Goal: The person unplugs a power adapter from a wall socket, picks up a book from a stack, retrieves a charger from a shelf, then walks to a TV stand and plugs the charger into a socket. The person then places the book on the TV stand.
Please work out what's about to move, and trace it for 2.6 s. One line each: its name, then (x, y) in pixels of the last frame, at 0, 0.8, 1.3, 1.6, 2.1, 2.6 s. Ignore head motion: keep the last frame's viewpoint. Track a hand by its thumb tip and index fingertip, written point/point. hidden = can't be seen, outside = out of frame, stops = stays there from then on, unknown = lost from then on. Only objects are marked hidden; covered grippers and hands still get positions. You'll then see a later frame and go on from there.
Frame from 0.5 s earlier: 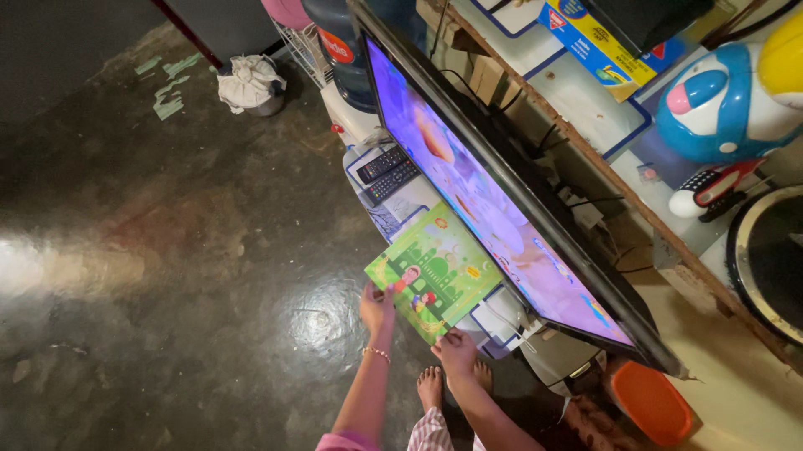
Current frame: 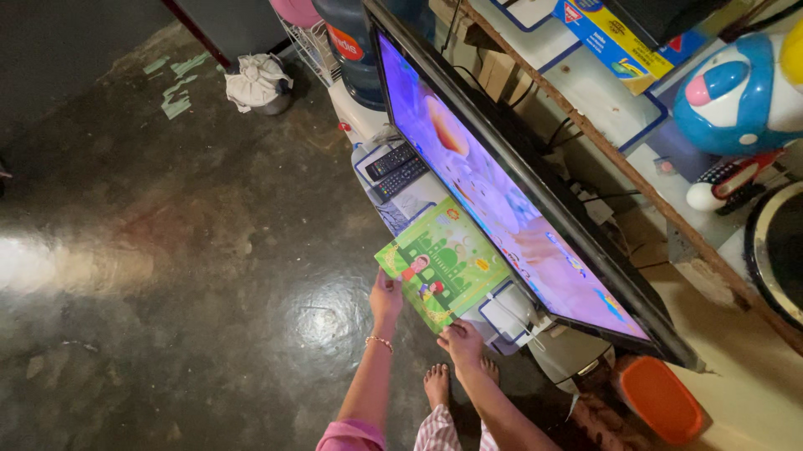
left hand: (399, 277)/(384, 263) (418, 353)/(408, 332) outside/(377, 441) outside/(367, 439) (272, 387)/(280, 372) (242, 300)/(253, 291)
right hand: (445, 324)/(448, 317) (472, 352)/(472, 339) (493, 420)/(483, 407) (465, 412)/(454, 399) (365, 327)/(359, 316) (351, 257)/(352, 249)

